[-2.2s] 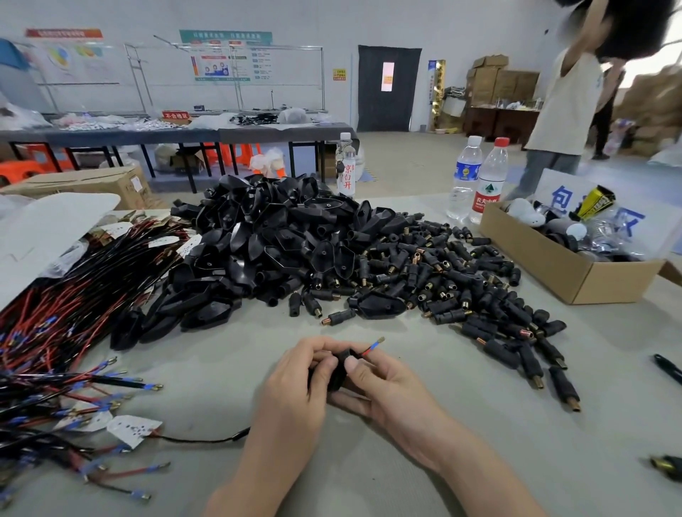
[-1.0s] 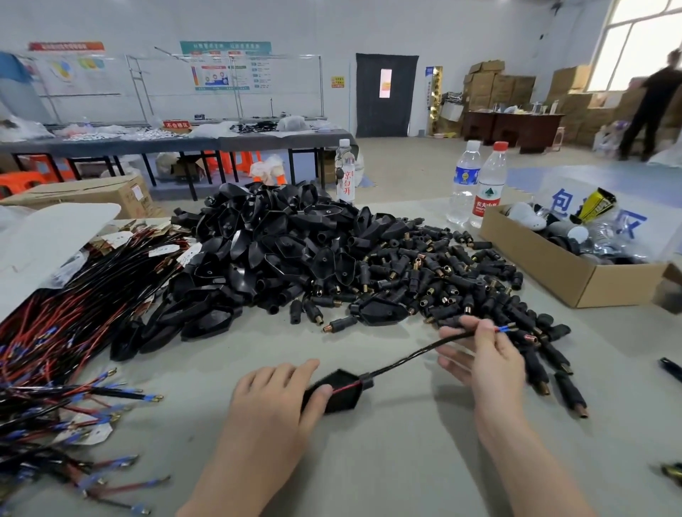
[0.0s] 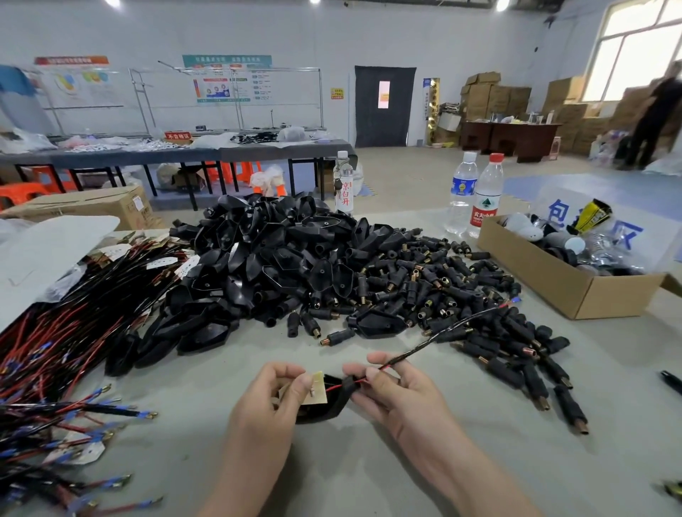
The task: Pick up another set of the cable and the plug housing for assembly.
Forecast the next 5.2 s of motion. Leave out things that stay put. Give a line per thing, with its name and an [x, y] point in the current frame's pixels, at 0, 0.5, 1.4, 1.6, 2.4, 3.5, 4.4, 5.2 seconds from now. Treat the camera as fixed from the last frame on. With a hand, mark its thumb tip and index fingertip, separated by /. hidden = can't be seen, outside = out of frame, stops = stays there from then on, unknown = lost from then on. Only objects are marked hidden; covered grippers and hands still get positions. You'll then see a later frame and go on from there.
black plastic plug housing: [325, 399] [322, 402] [310, 390] [313, 391] [242, 379] [210, 404] [176, 405] [163, 396]
red and black cable with circuit board: [416, 350] [409, 359] [403, 360] [403, 359] [350, 355] [338, 372] [245, 430] [229, 422]
black cylindrical connector with brass tip: [338, 337] [338, 337] [338, 337] [338, 337] [338, 337] [338, 337] [338, 337] [361, 342]
left hand: [307, 377]/[308, 377] [306, 391]/[317, 386] [300, 376]/[306, 371] [305, 378]/[310, 371] [217, 359]/[232, 353] [288, 382]/[289, 385] [328, 378]/[336, 380] [322, 380]/[316, 373]
right hand: [365, 372]/[364, 361] [354, 380]/[353, 371] [350, 378]/[351, 369] [350, 379]/[351, 372] [436, 341]/[409, 338] [449, 334]/[430, 334] [366, 361]/[355, 351] [366, 337]/[360, 339]

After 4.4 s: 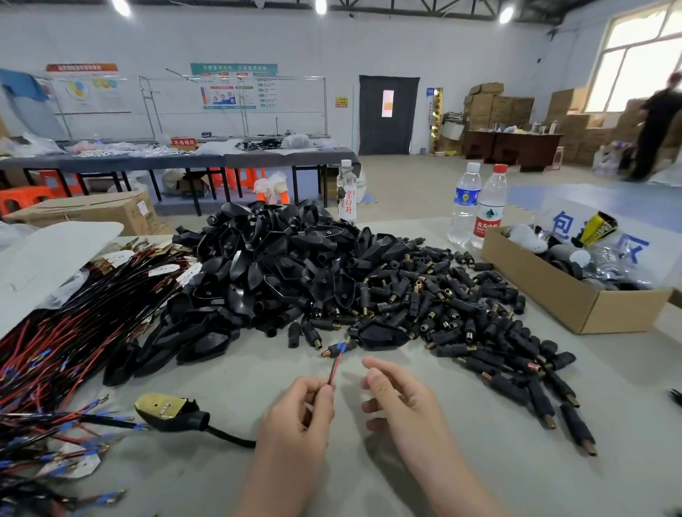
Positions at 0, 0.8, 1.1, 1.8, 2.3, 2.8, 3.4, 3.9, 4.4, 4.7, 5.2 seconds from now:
black plastic plug housing: [174, 416] [161, 406] [167, 409] [168, 408] [168, 407] [168, 408] [169, 407] [184, 404] [186, 404] [183, 407] [178, 411]
red and black cable with circuit board: [243, 442] [227, 434] [238, 434] [241, 433] [239, 434] [237, 437] [244, 418] [244, 410] [257, 410] stops
black cylindrical connector with brass tip: [338, 349] [363, 353] [376, 357] [378, 357] [378, 358] [345, 381] [365, 375] [371, 373] [367, 372] stops
left hand: [329, 390]/[337, 392] [322, 392]/[317, 384] [337, 401]/[330, 395] [344, 413]/[338, 403] [343, 408]/[334, 400] [332, 390]/[325, 389] [333, 389]/[339, 395] [337, 386]/[321, 422] [332, 421]/[320, 440] [327, 420]/[315, 433] [328, 426]/[312, 438]
right hand: [367, 372]/[357, 363] [367, 347]/[361, 349] [381, 349]/[363, 354] [382, 351]/[367, 357] [383, 352]/[375, 351] [359, 360]/[339, 368] [385, 352]/[368, 353] [392, 351]/[379, 350] [385, 350]/[372, 348] stops

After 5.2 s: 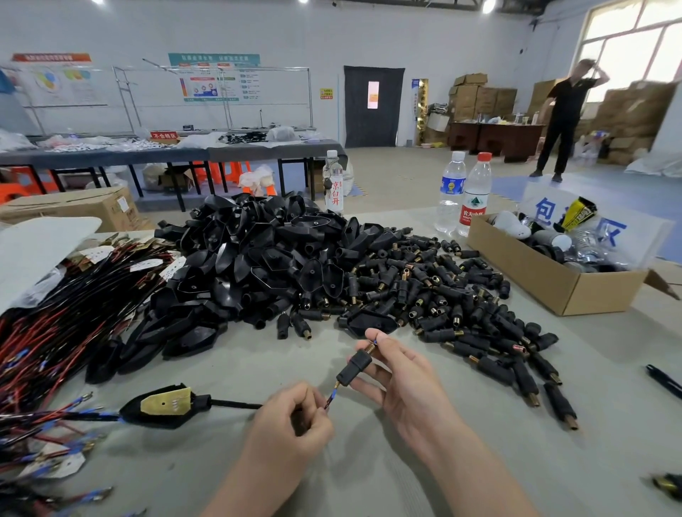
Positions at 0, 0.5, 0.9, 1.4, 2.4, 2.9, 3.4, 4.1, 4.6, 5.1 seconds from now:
red and black cable with circuit board: [247, 405] [240, 406] [241, 403] [239, 403] [227, 396] [233, 389] [234, 398] [233, 404] [236, 411] [232, 409]
black cylindrical connector with brass tip: [355, 366] [355, 366] [356, 360] [343, 363] [324, 357] [331, 361] [331, 362] [337, 365] [327, 381] [323, 373]
left hand: [319, 416]/[303, 427] [325, 396]/[305, 418] [319, 375]/[326, 399] [319, 381]/[321, 388] [294, 373]/[299, 384] [304, 378]/[307, 388] [303, 375]/[306, 396] [315, 378]/[312, 367] [335, 390]/[336, 381] [323, 389]/[312, 367]
right hand: [374, 335]/[358, 334] [377, 332]/[360, 332] [378, 334]/[364, 334] [366, 341]/[351, 342] [348, 346]/[333, 339] [351, 348]/[334, 345] [350, 352]/[337, 346] [355, 344]/[335, 345] [362, 341]/[347, 342] [342, 356]/[335, 351]

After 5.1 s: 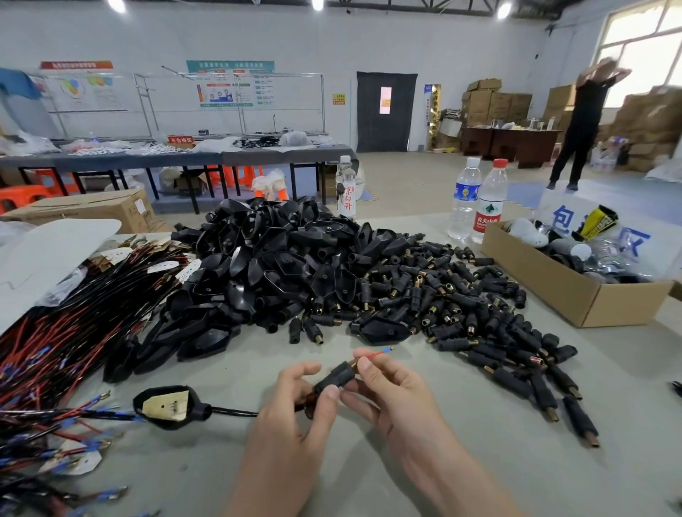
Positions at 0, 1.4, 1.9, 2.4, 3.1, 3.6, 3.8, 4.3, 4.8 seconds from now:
red and black cable with circuit board: [245, 414] [245, 410] [240, 413] [237, 420] [229, 421] [232, 418] [233, 414] [298, 393] [232, 413]
black cylindrical connector with brass tip: [336, 379] [335, 373] [336, 369] [337, 371] [340, 374] [346, 373] [348, 371] [349, 375] [356, 373]
left hand: [336, 397]/[325, 373] [303, 374]/[308, 383] [298, 367]/[310, 374] [301, 370]/[309, 379] [295, 371]/[303, 384] [305, 373]/[310, 373] [316, 367]/[315, 372] [280, 365]/[282, 373] [315, 387]/[317, 385]
right hand: [355, 363]/[348, 358] [345, 372]/[333, 365] [348, 371]/[336, 358] [349, 364]/[335, 360] [358, 357]/[337, 358] [366, 356]/[343, 354] [368, 355]/[344, 356] [367, 359]/[345, 365] [373, 354]/[349, 356]

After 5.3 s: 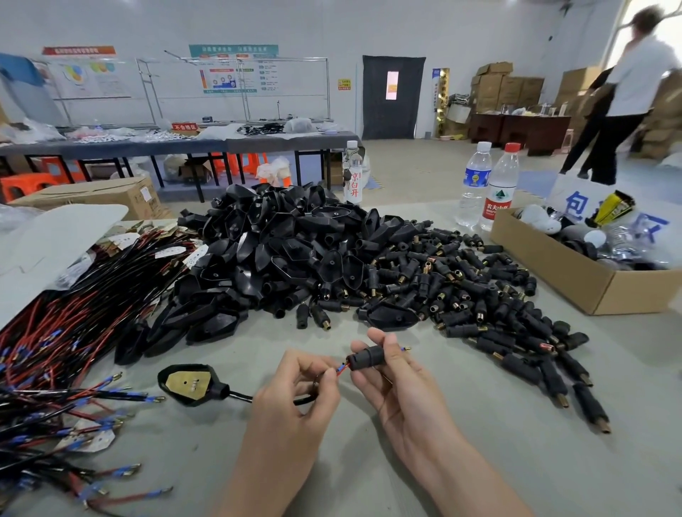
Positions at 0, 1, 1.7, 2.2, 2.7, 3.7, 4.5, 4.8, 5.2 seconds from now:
black plastic plug housing: [193, 385] [189, 384] [191, 384] [186, 382] [184, 381] [216, 388] [206, 394] [203, 399] [205, 400]
red and black cable with circuit board: [245, 398] [242, 401] [250, 401] [243, 403] [247, 410] [316, 375] [321, 377] [316, 379] [311, 379]
black cylindrical connector with brass tip: [367, 358] [357, 362] [354, 359] [355, 356] [353, 367] [370, 348] [373, 356] [369, 352] [367, 356]
left hand: [334, 377]/[332, 378] [327, 364]/[325, 365] [330, 365]/[336, 369] [328, 374]/[333, 372] [351, 385]/[353, 371] [328, 377]/[328, 377] [332, 378]/[330, 379] [327, 377]/[327, 381] [324, 374]/[326, 382]
right hand: [384, 337]/[362, 334] [377, 339]/[352, 344] [379, 336]/[350, 340] [378, 336]/[350, 331] [371, 332]/[342, 333] [388, 333]/[366, 331] [384, 334]/[369, 356] [387, 333]/[364, 351] [381, 343]/[362, 348]

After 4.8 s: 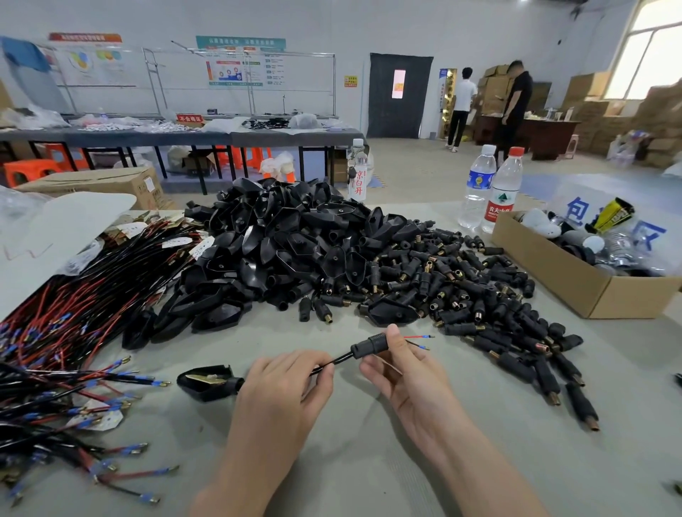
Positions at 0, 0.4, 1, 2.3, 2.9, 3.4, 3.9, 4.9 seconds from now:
black plastic plug housing: [210, 384] [213, 384] [211, 392] [194, 410] [201, 408] [214, 405] [216, 408] [202, 406]
black cylindrical connector with brass tip: [370, 345] [368, 349] [371, 350] [361, 351] [364, 348] [367, 344] [365, 344] [354, 351]
left hand: [329, 368]/[329, 371] [326, 364]/[328, 372] [332, 368]/[333, 372] [329, 364]/[327, 361] [333, 363]/[336, 360] [341, 364]/[342, 355] [342, 367]/[344, 356] [337, 372]/[328, 367]
right hand: [388, 327]/[365, 344] [382, 337]/[364, 341] [386, 336]/[365, 348] [374, 339]/[354, 354] [381, 332]/[360, 340] [376, 335]/[356, 332] [381, 331]/[361, 328] [371, 333]/[353, 334]

